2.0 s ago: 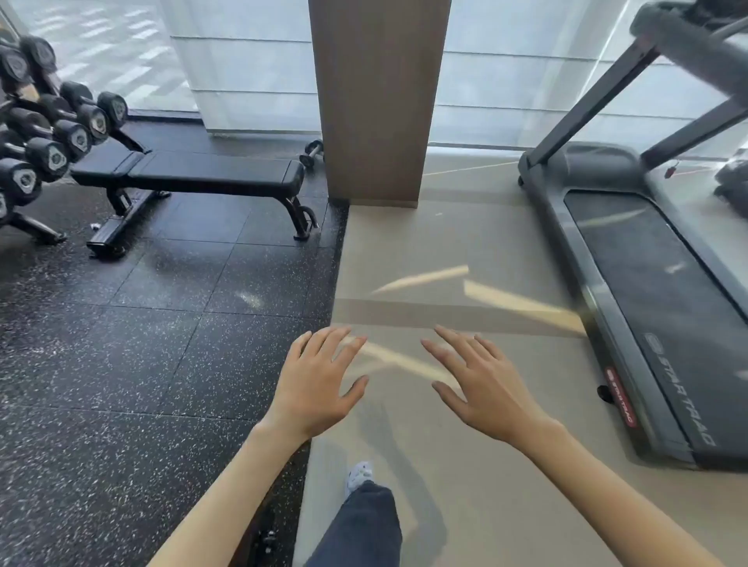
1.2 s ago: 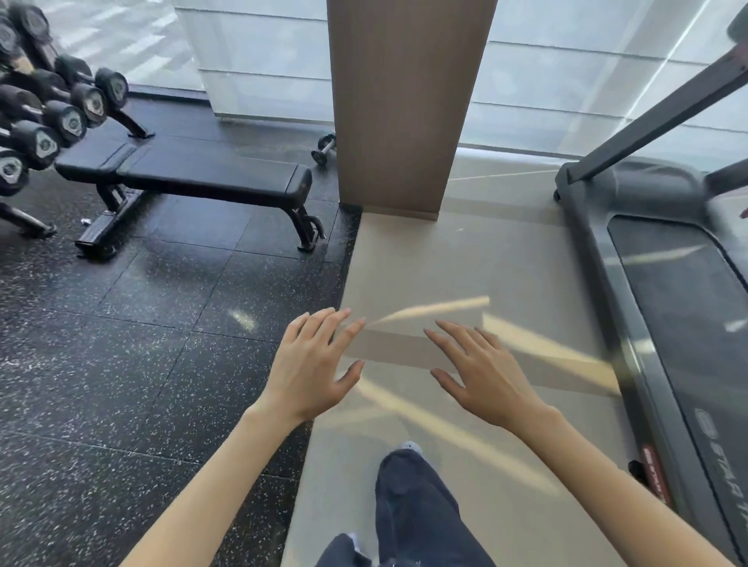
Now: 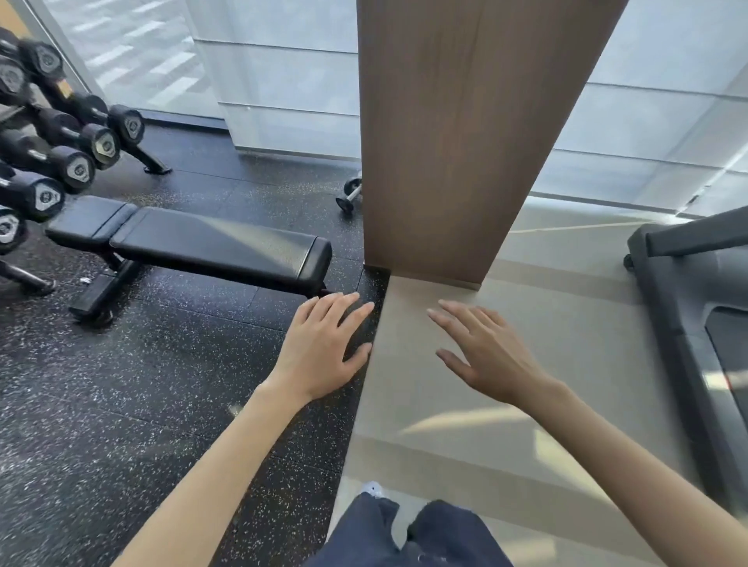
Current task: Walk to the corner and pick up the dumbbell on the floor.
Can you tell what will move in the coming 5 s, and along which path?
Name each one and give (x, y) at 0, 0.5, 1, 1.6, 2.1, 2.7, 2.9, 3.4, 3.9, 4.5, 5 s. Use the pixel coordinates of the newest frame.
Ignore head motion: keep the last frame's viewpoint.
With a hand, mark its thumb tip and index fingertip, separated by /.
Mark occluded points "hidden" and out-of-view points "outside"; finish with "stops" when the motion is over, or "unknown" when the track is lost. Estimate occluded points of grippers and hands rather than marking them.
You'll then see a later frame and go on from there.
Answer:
left hand: (365, 343)/(364, 308) (357, 268)/(353, 248) (363, 175)/(355, 165) (317, 124)/(313, 116) (308, 108)/(302, 105) (295, 86)/(286, 84) (294, 83)/(287, 81) (276, 71)/(276, 71) (257, 59)/(264, 59) (284, 43)/(294, 43) (307, 44)/(319, 46)
right hand: (441, 349)/(436, 317) (409, 264)/(404, 248) (397, 165)/(389, 156) (352, 117)/(351, 116) (331, 94)/(327, 95) (314, 87)/(305, 81) (311, 80)/(305, 78) (300, 79)/(299, 72) (278, 55)/(288, 61) (309, 47)/(318, 45) (323, 47)/(334, 48)

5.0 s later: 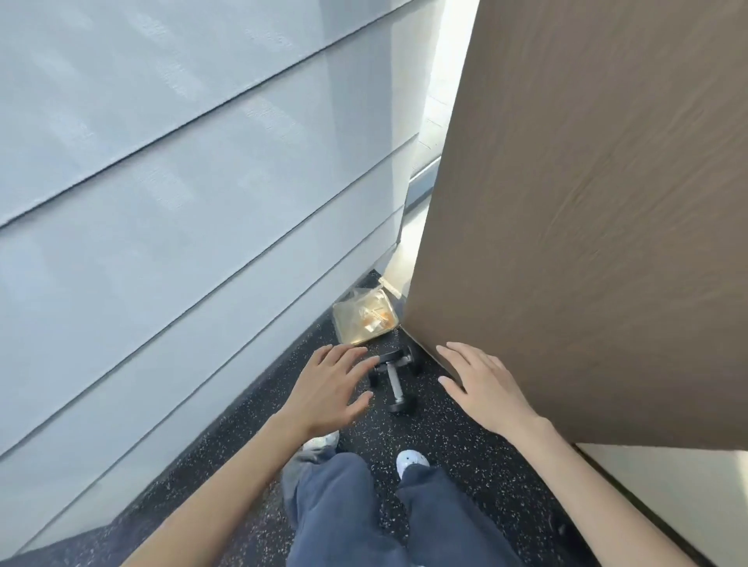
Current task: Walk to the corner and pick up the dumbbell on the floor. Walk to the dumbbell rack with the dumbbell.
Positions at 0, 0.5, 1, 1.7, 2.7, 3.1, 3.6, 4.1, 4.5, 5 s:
small black dumbbell with chrome handle: (395, 382) (395, 382) (395, 382) (394, 381) (434, 563) outside outside outside outside outside
left hand: (372, 393)/(376, 360) (346, 353)/(354, 334) (361, 375)/(367, 357) (364, 377)/(370, 361) (403, 446)/(438, 430) (447, 530)/(491, 520) outside outside outside outside
right hand: (441, 373)/(437, 340) (405, 363)/(413, 342) (390, 378)/(400, 366) (384, 373)/(393, 367) (445, 521)/(462, 527) outside outside outside outside outside

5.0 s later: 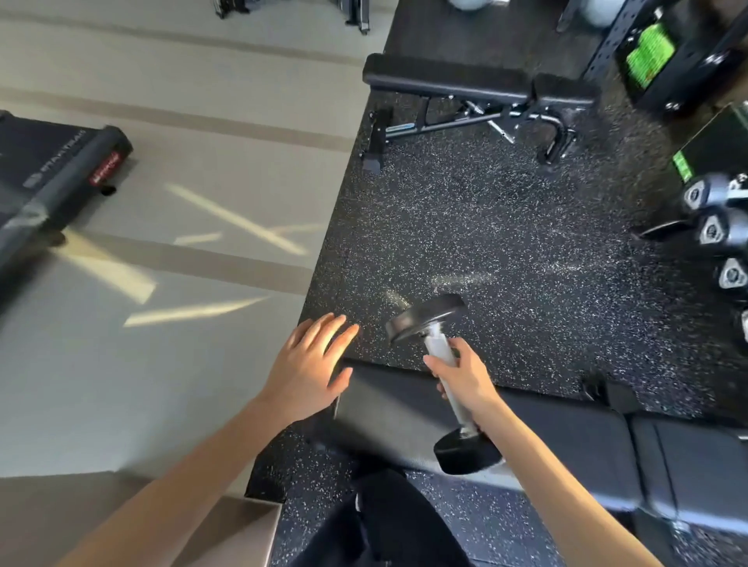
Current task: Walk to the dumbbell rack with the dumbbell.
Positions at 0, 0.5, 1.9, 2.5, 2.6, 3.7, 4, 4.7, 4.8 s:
small black dumbbell with chrome handle: (450, 382) (421, 318) (331, 284) (301, 224) (293, 206) (343, 129) (371, 103) (367, 54) (362, 44)
left hand: (346, 367)/(349, 330) (334, 298)/(336, 270) (264, 241)/(280, 222) (242, 178)/(260, 167) (236, 161)/(255, 152) (292, 89)/(302, 84) (319, 70)/(327, 68) (322, 22)/(329, 26) (320, 14)/(327, 17)
right hand: (425, 356)/(440, 342) (400, 294)/(414, 287) (322, 258)/(338, 259) (295, 200)/(315, 203) (286, 184)/(305, 187) (334, 112)/(351, 117) (360, 87)/(375, 92) (358, 40)/(371, 46) (355, 31)/(366, 35)

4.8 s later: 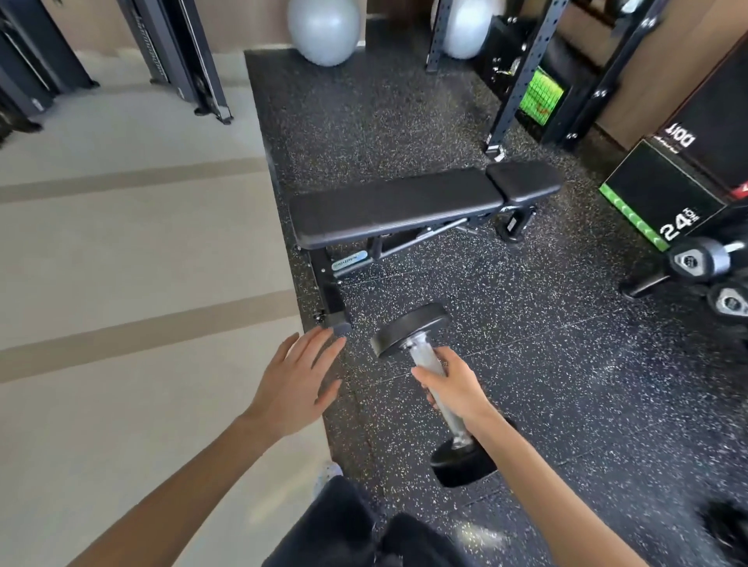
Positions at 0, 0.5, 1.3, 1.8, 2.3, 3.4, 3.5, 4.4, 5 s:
small black dumbbell with chrome handle: (439, 392) (390, 317) (432, 208) (482, 184) (593, 211) outside outside outside outside
left hand: (338, 377)/(335, 346) (306, 304)/(306, 283) (373, 193)/(376, 181) (433, 164)/(444, 158) (544, 184)/(557, 176) outside outside outside outside
right hand: (413, 368)/(424, 353) (370, 308)/(381, 299) (416, 206)/(429, 205) (474, 189)/(487, 193) (576, 215)/(589, 222) outside outside outside outside

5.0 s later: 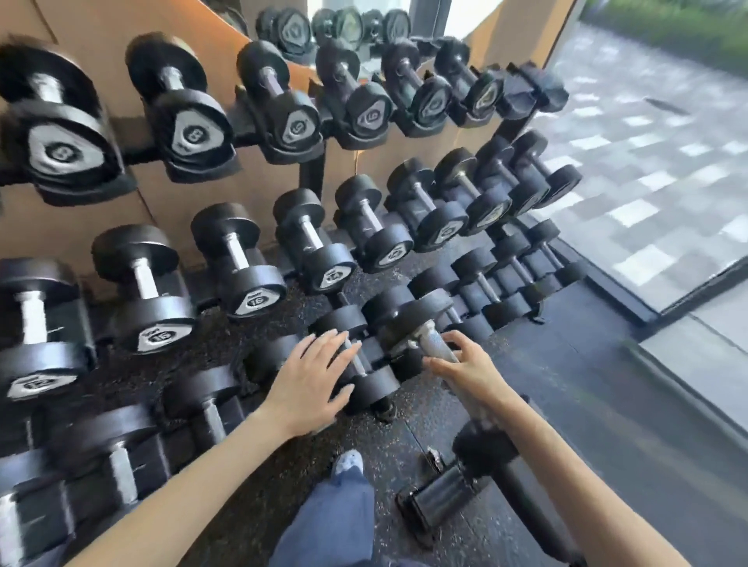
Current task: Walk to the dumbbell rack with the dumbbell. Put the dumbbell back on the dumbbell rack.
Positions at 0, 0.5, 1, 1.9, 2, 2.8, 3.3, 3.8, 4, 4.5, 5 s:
small black dumbbell with chrome handle: (456, 376) (465, 229) (510, 200) (578, 101) (576, 96) (522, 56) (545, 41) (593, 48) (593, 48) hidden hidden
left hand: (349, 387)/(350, 347) (376, 260)/(379, 233) (438, 232)/(437, 214) (512, 147)/(506, 133) (515, 140)/(509, 127) (524, 97)/(512, 88) (529, 96)/(520, 86) (605, 123)/(605, 112) (651, 159)/(655, 150) outside outside
right hand: (418, 359)/(430, 343) (444, 242)/(455, 233) (483, 219)/(488, 214) (550, 124)/(553, 120) (547, 117)/(549, 115) (502, 68)/(500, 67) (527, 59)/(522, 55) (638, 124)/(644, 110) (678, 163)/(685, 153) outside outside

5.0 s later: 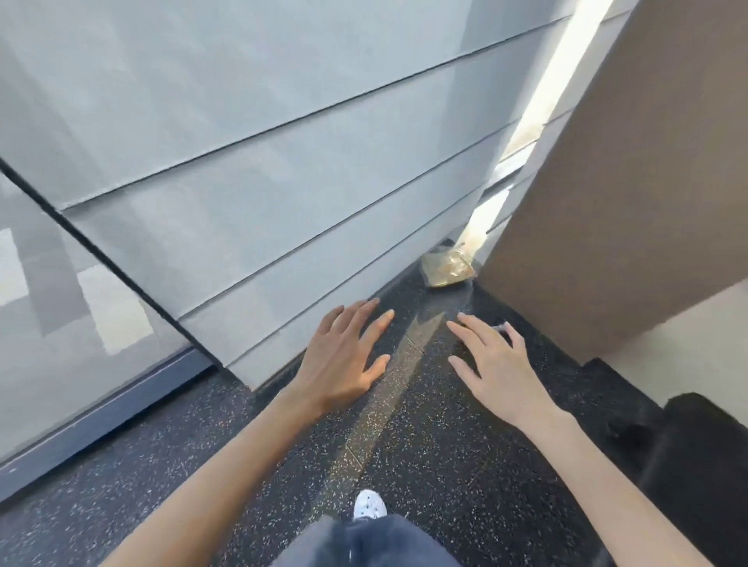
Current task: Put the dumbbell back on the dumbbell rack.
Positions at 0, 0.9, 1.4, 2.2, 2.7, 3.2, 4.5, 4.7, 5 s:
small black dumbbell with chrome handle: (500, 330) (500, 330) (500, 330) (500, 330) (485, 331) (513, 308) (376, 457) (271, 478) (17, 500)
left hand: (389, 355)/(386, 312) (486, 224)/(486, 208) (494, 232)/(482, 222) (490, 314)/(476, 309) (477, 338)/(466, 332) (500, 321)/(482, 318) outside outside outside
right hand: (451, 354)/(451, 323) (556, 233)/(555, 217) (540, 217)/(530, 206) (500, 300)/(494, 296) (480, 334)/(478, 332) (506, 312)/(497, 310) (327, 497)/(314, 495) (228, 521)/(212, 510) outside

